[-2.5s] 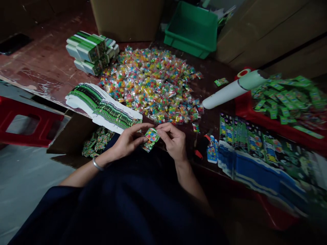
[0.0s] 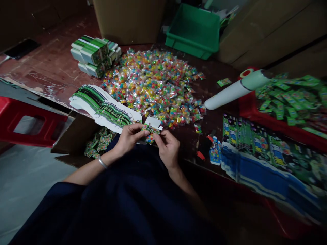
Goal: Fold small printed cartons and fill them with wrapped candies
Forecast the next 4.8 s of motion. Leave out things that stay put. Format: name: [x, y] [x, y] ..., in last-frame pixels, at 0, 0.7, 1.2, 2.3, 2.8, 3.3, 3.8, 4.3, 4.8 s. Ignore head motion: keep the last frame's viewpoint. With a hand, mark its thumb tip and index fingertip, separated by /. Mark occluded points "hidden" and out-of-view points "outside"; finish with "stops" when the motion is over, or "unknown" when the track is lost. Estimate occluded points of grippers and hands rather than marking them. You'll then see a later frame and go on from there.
small green printed carton: [151, 131] [150, 138] [149, 138] [152, 130] [159, 135] [155, 133] [153, 139] [150, 137] [143, 140]
left hand: [152, 131]/[149, 132] [154, 140]/[150, 130] [148, 139]/[148, 129] [148, 137]/[149, 132] [156, 143]/[156, 138] [155, 140]/[151, 133] [156, 143]/[152, 132] [150, 141]/[149, 128] [142, 141]/[145, 132]
right hand: [153, 134]/[154, 136] [157, 132]/[157, 131] [154, 127]/[156, 129] [183, 127]/[187, 129] [163, 125]/[166, 130] [160, 125]/[157, 131] [157, 131]/[155, 133] [154, 128]/[156, 130] [154, 134]/[149, 130]

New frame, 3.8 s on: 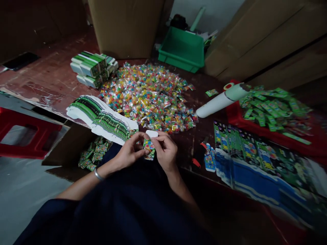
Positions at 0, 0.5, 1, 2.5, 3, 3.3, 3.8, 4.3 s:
small green printed carton: [149, 148] [146, 146] [139, 149] hidden hidden hidden hidden hidden
small green printed carton: [133, 133] [133, 133] [133, 133] [141, 140] [145, 140] [145, 148] stops
left hand: [152, 151]/[148, 141] [146, 149]/[145, 137] [138, 150]/[141, 141] [145, 143]/[145, 143] [145, 141]/[140, 127] [147, 149]/[144, 139] [145, 146]/[139, 137] [145, 146]/[147, 139]
right hand: [152, 140]/[151, 142] [149, 137]/[152, 138] [150, 142]/[145, 139] [146, 144]/[151, 138] [149, 139]/[154, 131] [151, 140]/[151, 141] [147, 138]/[150, 138] [148, 140]/[147, 142]

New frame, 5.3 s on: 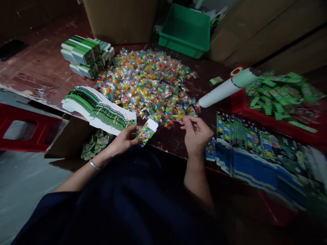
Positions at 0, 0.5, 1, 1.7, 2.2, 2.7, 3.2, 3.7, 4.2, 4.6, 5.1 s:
small green printed carton: [146, 133] [150, 136] [147, 138] [148, 138] [144, 140] [135, 141] hidden hidden hidden hidden hidden
small green printed carton: [131, 123] [131, 123] [131, 123] [131, 123] [131, 123] [131, 123] [131, 123] [134, 130] [139, 132] [142, 128] [143, 138]
left hand: [145, 142]/[142, 134] [149, 139]/[148, 132] [150, 141]/[147, 129] [145, 139]/[148, 125] [143, 141]/[149, 128] [135, 140]/[141, 131] [112, 135]/[113, 132] [135, 129]/[141, 123] [144, 138]/[144, 135] [143, 131]/[137, 118] [144, 135]/[140, 128]
right hand: [185, 118]/[183, 117] [155, 127]/[150, 128] [152, 132]/[149, 130] [151, 126]/[154, 130] [148, 131]/[150, 133] [143, 139]/[140, 137] [134, 139]/[131, 135] [136, 149]/[136, 133] [144, 137]/[150, 129] [147, 130]/[148, 125] [148, 129]/[150, 130]

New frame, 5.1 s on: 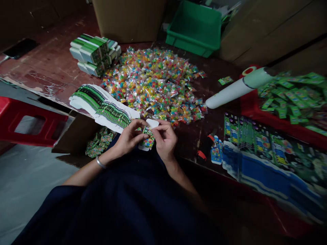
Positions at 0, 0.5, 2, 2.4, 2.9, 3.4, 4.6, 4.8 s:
small green printed carton: [148, 137] [149, 139] [150, 130] [152, 132] [152, 138] [151, 138] hidden hidden
left hand: [150, 135]/[146, 127] [148, 139]/[149, 126] [143, 136]/[146, 129] [150, 138]/[152, 125] [155, 143]/[152, 130] [152, 140]/[146, 125] [103, 133]/[109, 125] [115, 129]/[116, 124]
right hand: [153, 129]/[155, 129] [153, 126]/[155, 131] [164, 130]/[161, 132] [165, 125]/[159, 120] [156, 132]/[156, 133] [153, 127]/[157, 129] [139, 143]/[137, 131] [140, 138]/[137, 137]

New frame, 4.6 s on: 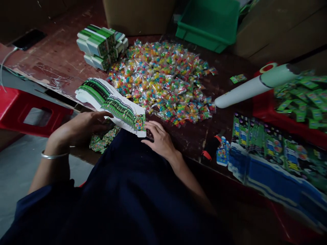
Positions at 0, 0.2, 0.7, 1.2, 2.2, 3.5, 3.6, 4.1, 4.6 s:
small green printed carton: [139, 122] [139, 122] [143, 124] [152, 131] [154, 137] [151, 138] [151, 139] [156, 124] [156, 129]
clear packet of colorful candies: hidden hidden hidden hidden hidden hidden hidden [184, 113] [173, 133]
left hand: [108, 128]/[113, 120] [120, 124]/[121, 119] [145, 123]/[149, 119] [156, 136]/[156, 137] [155, 134]/[156, 127] [152, 135]/[154, 127] [152, 134]/[153, 128] [150, 131]/[145, 117] [149, 133]/[153, 127]
right hand: [143, 140]/[141, 127] [144, 134]/[141, 133] [146, 144]/[146, 129] [154, 136]/[160, 133] [162, 129]/[161, 132] [159, 132]/[156, 135] [161, 132]/[158, 132] [183, 110]/[186, 109] [176, 127]/[172, 131]

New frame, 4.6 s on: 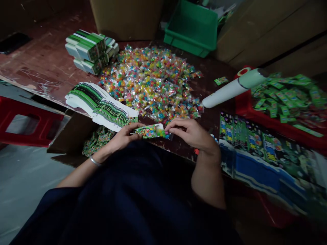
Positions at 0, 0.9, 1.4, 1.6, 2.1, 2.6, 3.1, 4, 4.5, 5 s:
small green printed carton: [149, 131] [149, 138] [146, 135] [147, 135] [131, 132] hidden hidden hidden hidden hidden
small green printed carton: [132, 121] [132, 121] [132, 121] [132, 121] [132, 121] [132, 121] [139, 127] [145, 125] [146, 134] [146, 137]
left hand: [143, 136]/[146, 130] [153, 139]/[151, 131] [149, 134]/[141, 126] [147, 135]/[144, 125] [129, 133]/[132, 128] [119, 126]/[118, 126] [138, 130]/[143, 122] [146, 128]/[140, 115] [149, 135]/[143, 126] [146, 136]/[142, 127]
right hand: [167, 128]/[165, 132] [153, 131]/[153, 132] [150, 126]/[154, 127] [150, 126]/[153, 127] [144, 131]/[143, 128] [139, 134]/[136, 134] [137, 144]/[140, 125] [150, 127]/[152, 122] [154, 128]/[156, 128] [150, 126]/[152, 128]

